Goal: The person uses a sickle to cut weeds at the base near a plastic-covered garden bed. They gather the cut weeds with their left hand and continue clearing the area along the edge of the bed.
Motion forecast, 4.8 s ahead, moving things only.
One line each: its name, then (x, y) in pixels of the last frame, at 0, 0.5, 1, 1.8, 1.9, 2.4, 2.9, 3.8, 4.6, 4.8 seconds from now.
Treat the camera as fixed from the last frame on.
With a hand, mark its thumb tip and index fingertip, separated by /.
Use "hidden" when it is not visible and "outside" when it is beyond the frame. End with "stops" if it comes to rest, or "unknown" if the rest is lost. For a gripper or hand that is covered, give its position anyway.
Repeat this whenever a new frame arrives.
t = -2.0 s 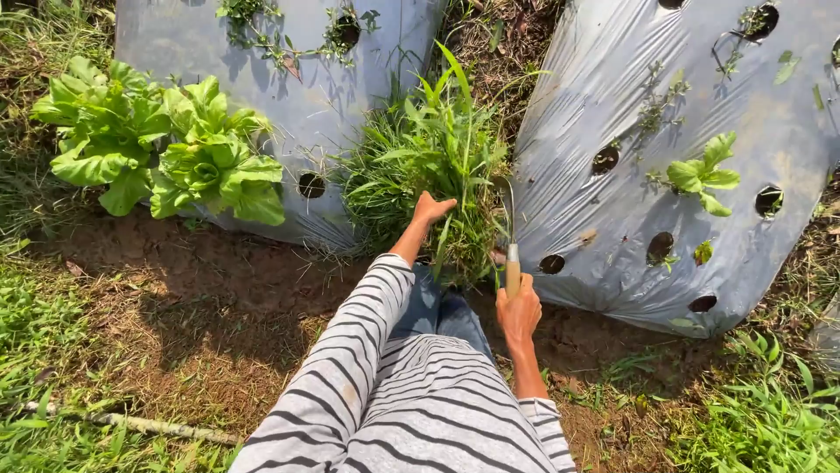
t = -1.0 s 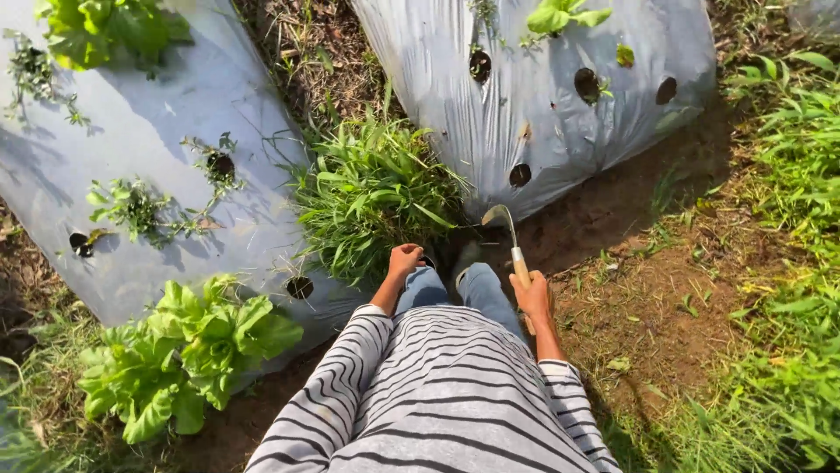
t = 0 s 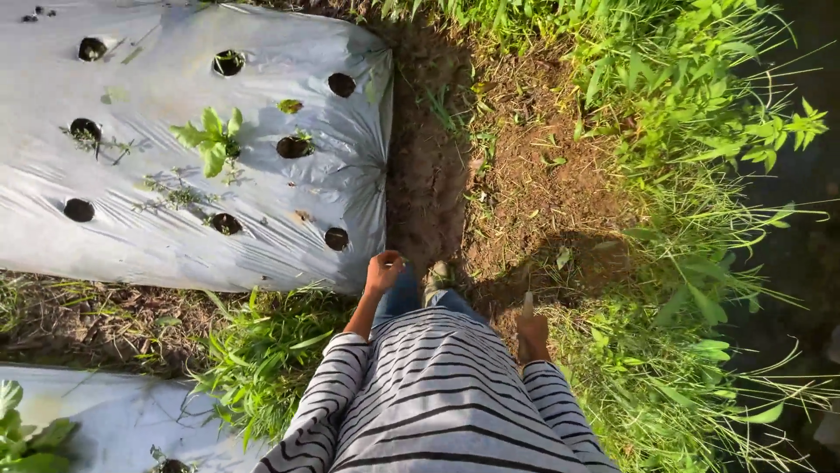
sickle with wooden handle: (529, 301) (521, 256) (544, 131) (583, 126) (578, 138) (565, 147) (571, 149) (559, 166) (529, 144) (559, 161)
left hand: (404, 258)/(401, 253) (421, 165)/(422, 165) (440, 68)/(440, 70) (536, 61)/(536, 64) (535, 72)/(535, 74) (560, 103)/(568, 103) (554, 131)/(562, 133) (565, 107)/(571, 105) (568, 100)/(573, 94) (571, 91)/(569, 95)
right hand: (509, 317)/(521, 320) (501, 265)/(509, 276) (525, 134)/(528, 156) (558, 123)/(555, 133) (553, 133)/(548, 140) (540, 140)/(536, 141) (550, 143)/(549, 144) (535, 155)/(529, 152) (507, 147)/(504, 149) (534, 148)/(532, 146)

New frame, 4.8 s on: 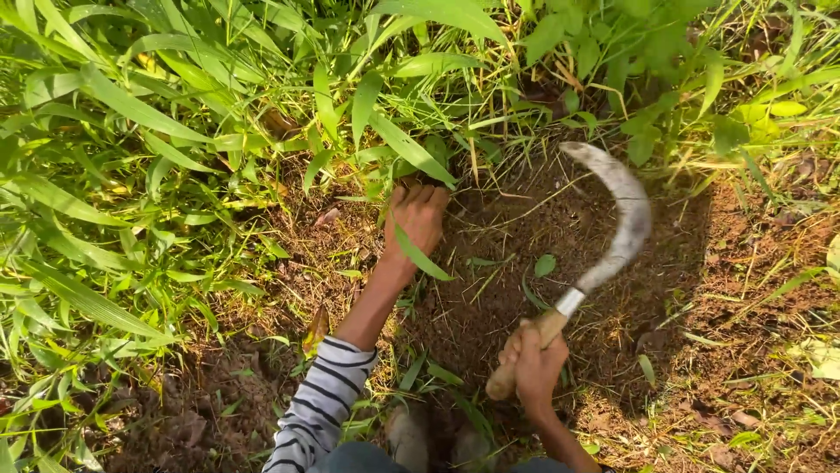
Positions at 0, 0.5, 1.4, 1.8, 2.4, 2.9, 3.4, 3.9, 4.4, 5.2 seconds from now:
sickle with wooden handle: (585, 285) (488, 288) (557, 226) (512, 247) (503, 266) (528, 303) (516, 301) (536, 303) (563, 287) (499, 310)
small bunch of leafy weeds: hidden hidden (403, 191) (421, 193) (384, 187) (363, 199) (357, 216) (387, 216) (379, 210) (380, 211)
left hand: (431, 199)/(439, 206) (434, 193)/(430, 202) (426, 233)/(439, 223) (479, 220)/(508, 204) (432, 194)/(433, 179) (401, 216)/(409, 207) (383, 253)/(399, 241) (448, 229)/(456, 193) (429, 232)/(424, 225) (425, 249)/(420, 238)
right hand: (524, 326)/(515, 328) (479, 347)/(482, 347) (514, 275)/(510, 286) (492, 303)/(495, 310) (494, 310)/(497, 321) (520, 344)/(514, 359) (504, 345)/(501, 364) (507, 346)/(509, 359) (525, 326)/(521, 336) (482, 361)/(485, 368)

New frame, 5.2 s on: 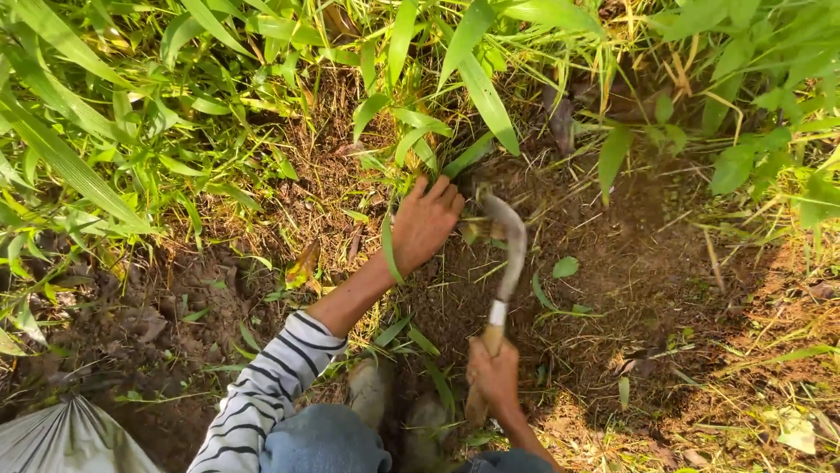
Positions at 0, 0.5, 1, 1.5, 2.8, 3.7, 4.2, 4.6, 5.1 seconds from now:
sickle with wooden handle: (503, 297) (590, 303) (593, 313) (457, 307) (478, 244) (535, 197) (494, 244) (462, 272) (486, 273)
small bunch of leafy weeds: (413, 160) (411, 163) (399, 161) (393, 163) (376, 148) (384, 161) (406, 166) (400, 168) (368, 155)
left hand: (448, 215)/(448, 201) (445, 218)/(454, 199) (426, 214)/(440, 196) (408, 210)/(432, 189) (383, 190)/(395, 180) (367, 202)/(381, 183) (415, 188)/(426, 163) (408, 198)/(415, 179) (369, 187)/(372, 177)
right hand: (471, 341)/(473, 349) (525, 330)/(522, 337) (524, 329)/(518, 341) (445, 359)/(448, 359) (475, 298)/(477, 308) (491, 259)/(495, 261) (447, 288)/(448, 292) (425, 320)/(427, 325) (434, 309)/(428, 314)

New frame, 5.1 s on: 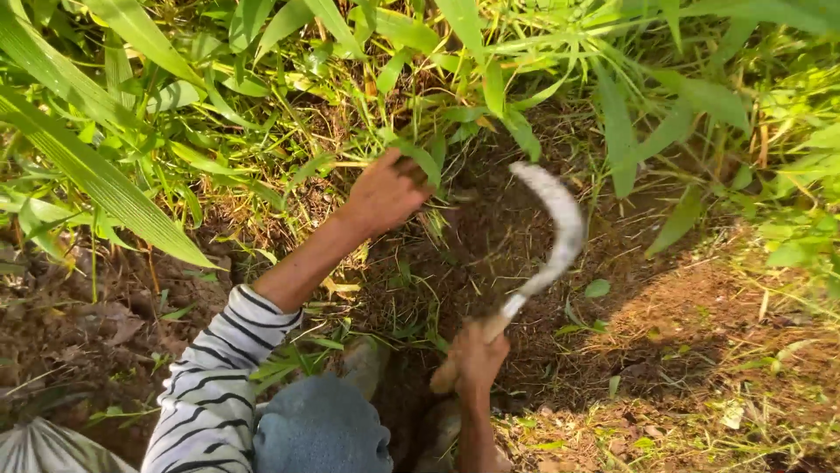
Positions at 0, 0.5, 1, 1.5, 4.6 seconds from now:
sickle with wooden handle: (525, 293) (571, 272) (520, 225) (457, 246) (485, 221)
small bunch of leafy weeds: (420, 163) (424, 170) (414, 165) (403, 158) (376, 152)
left hand: (417, 198)/(422, 188) (424, 212)/(440, 196) (417, 206)/(433, 191) (392, 209)/(410, 190) (377, 165)/(380, 153)
right hand: (468, 324)/(465, 330) (499, 281)/(500, 298) (462, 263)/(457, 269) (431, 294)/(433, 299) (456, 267)/(457, 278)

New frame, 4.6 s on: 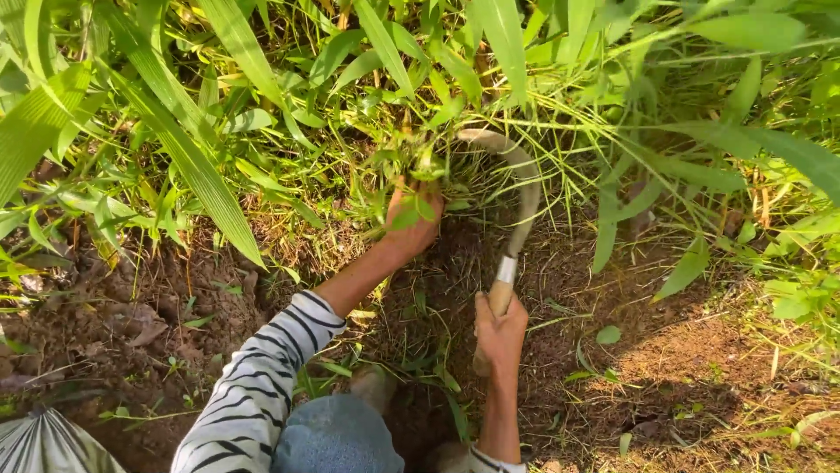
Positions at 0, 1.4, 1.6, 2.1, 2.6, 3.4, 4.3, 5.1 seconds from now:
sickle with wooden handle: (511, 254) (445, 277) (479, 281) (501, 268) (574, 282) (547, 293) (454, 325) (451, 324)
small bunch of leafy weeds: (412, 187) (402, 225) (362, 240) (323, 266) (415, 235) (412, 232) (378, 262) (348, 310)
left hand: (412, 199)/(415, 188) (396, 244)/(409, 232) (370, 258)/(371, 251) (319, 295)/(321, 292) (412, 267)/(449, 230) (432, 237)/(438, 236) (394, 264)/(397, 259) (388, 375)/(400, 311)
right hand: (480, 295)/(481, 305) (430, 320)/(429, 325) (432, 318)/(428, 325) (487, 323)/(489, 334) (558, 338)/(568, 346) (508, 333)/(504, 347) (459, 369)/(460, 376) (454, 376)/(454, 381)

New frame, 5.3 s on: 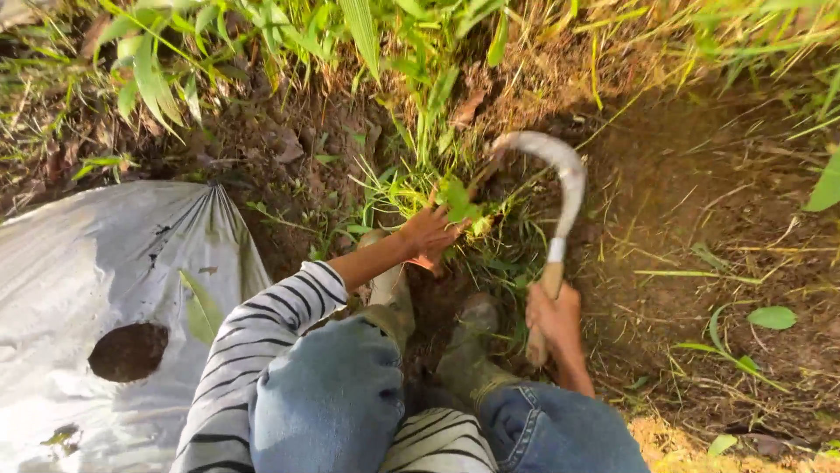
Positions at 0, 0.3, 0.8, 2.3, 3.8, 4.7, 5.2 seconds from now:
sickle with wooden handle: (560, 235) (570, 225) (615, 225) (618, 288) (536, 123) (522, 125) (555, 106)
small bunch of leafy weeds: (440, 204) (441, 207) (443, 179) (445, 165) (436, 109) (388, 171) (441, 140)
left hand: (445, 272)/(480, 214) (446, 227)/(466, 220) (459, 194)/(471, 186) (464, 159)/(458, 152) (458, 86)/(480, 39) (396, 174)/(404, 148) (460, 92)/(468, 79)
right hand: (532, 291)/(532, 299) (539, 278)/(538, 281) (565, 279)/(563, 281) (625, 356)/(638, 354) (507, 177)/(510, 185) (505, 178)/(518, 186) (513, 159)/(510, 166)

